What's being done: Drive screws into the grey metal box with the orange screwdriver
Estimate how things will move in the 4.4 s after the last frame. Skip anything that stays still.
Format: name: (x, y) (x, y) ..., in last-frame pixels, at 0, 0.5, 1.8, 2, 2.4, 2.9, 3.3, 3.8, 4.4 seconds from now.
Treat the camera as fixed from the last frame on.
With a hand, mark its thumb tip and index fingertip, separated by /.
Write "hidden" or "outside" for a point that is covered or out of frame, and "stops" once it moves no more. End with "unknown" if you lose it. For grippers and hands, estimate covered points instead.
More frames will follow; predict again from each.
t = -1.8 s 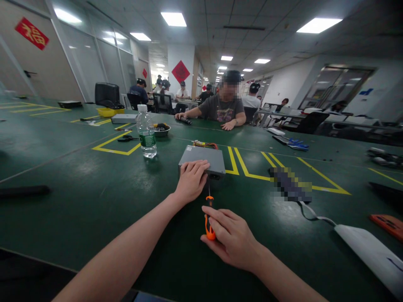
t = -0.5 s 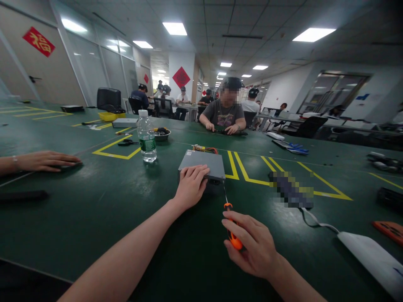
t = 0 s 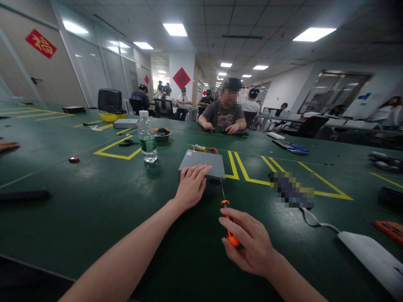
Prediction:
left hand: (204, 179)/(211, 171) (202, 178)/(206, 181) (201, 177)/(208, 169) stops
right hand: (228, 238)/(221, 224) (227, 234)/(221, 220) (219, 247)/(216, 226) (215, 250)/(214, 228) (214, 246)/(212, 225) (226, 226)/(224, 211) (226, 224)/(229, 214) (230, 238)/(222, 221) (227, 244)/(219, 224)

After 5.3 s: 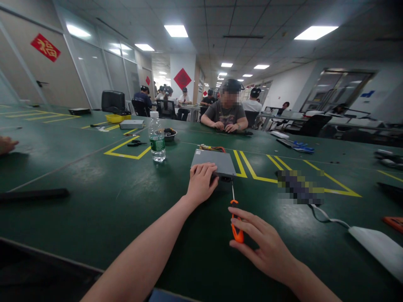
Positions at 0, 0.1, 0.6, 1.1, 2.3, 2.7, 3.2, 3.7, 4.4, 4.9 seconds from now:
orange and black screwdriver: (235, 213) (235, 214) (241, 211) (246, 210) (233, 218) (230, 214) (226, 211) (226, 212) (226, 207) (223, 209)
left hand: (217, 178)/(218, 170) (217, 178)/(218, 170) (217, 178)/(218, 170) (217, 178)/(218, 170) (216, 177)/(218, 170) (216, 178)/(217, 170) (216, 178)/(218, 170) (217, 178)/(219, 169) (219, 182)/(221, 182) (215, 181)/(222, 174)
right hand: (237, 240)/(231, 225) (235, 241)/(232, 225) (243, 234)/(243, 220) (247, 222)/(246, 221) (232, 210)/(230, 218) (227, 206)/(226, 215) (222, 203)/(225, 213) (222, 202)/(225, 211) (225, 241)/(217, 215) (225, 229)/(216, 229)

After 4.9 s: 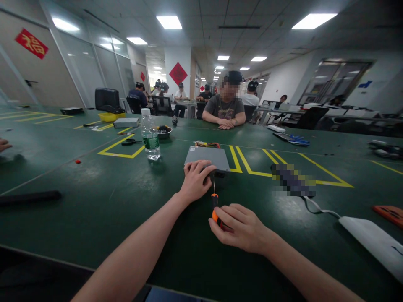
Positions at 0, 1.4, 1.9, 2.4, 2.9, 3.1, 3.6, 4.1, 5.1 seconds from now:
orange and black screwdriver: (215, 205) (213, 205) (214, 205) (229, 209) (233, 206) (232, 206) (231, 207) (237, 204) (230, 207)
right hand: (217, 224)/(208, 225) (211, 232)/(207, 217) (218, 223)/(210, 216) (227, 222)/(221, 214) (233, 218)/(226, 211) (229, 231)/(225, 212) (229, 233)/(227, 220) (239, 222)/(231, 216) (230, 230)/(223, 216)

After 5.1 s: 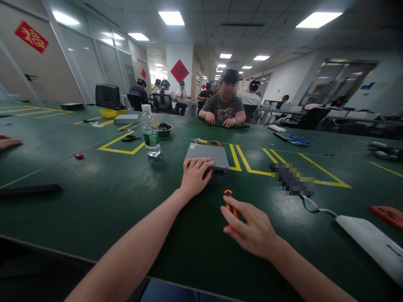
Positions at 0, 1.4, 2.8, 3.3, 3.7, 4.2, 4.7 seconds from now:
orange and black screwdriver: (229, 203) (231, 202) (228, 203) (235, 202) (236, 200) stops
right hand: (228, 225)/(222, 212) (230, 225)/(225, 211) (228, 227)/(225, 215) (236, 217)/(231, 214) (236, 213)/(229, 211) (238, 213)/(230, 209) (237, 209)/(235, 208)

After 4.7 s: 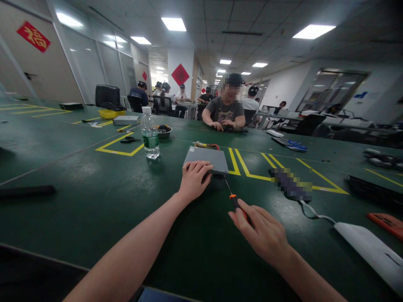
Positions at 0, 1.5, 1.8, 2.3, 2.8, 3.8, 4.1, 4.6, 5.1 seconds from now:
orange and black screwdriver: (237, 205) (241, 202) (231, 203) (226, 201) (222, 202) (211, 205) stops
right hand: (236, 215)/(234, 214) (242, 210)/(239, 210) (233, 213)/(230, 214) (227, 210)/(221, 211) (221, 214)/(214, 212) (211, 230)/(203, 215) (210, 231)/(209, 221) (205, 234)/(205, 220) (210, 233)/(203, 219)

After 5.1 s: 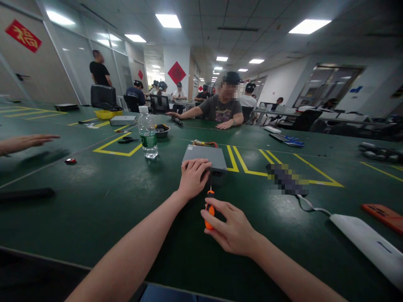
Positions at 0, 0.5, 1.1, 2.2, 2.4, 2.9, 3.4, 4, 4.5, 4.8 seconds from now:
orange and black screwdriver: (210, 201) (212, 202) (210, 203) (214, 203) (215, 202) (217, 201) (215, 203) (219, 202) (236, 203) (230, 205)
right hand: (209, 229)/(203, 215) (211, 230)/(204, 213) (210, 232)/(204, 212) (210, 232)/(210, 210) (212, 230)/(206, 209) (216, 230)/(211, 205) (212, 233)/(210, 210) (220, 226)/(215, 207) (236, 214)/(232, 211) (228, 225)/(227, 212)

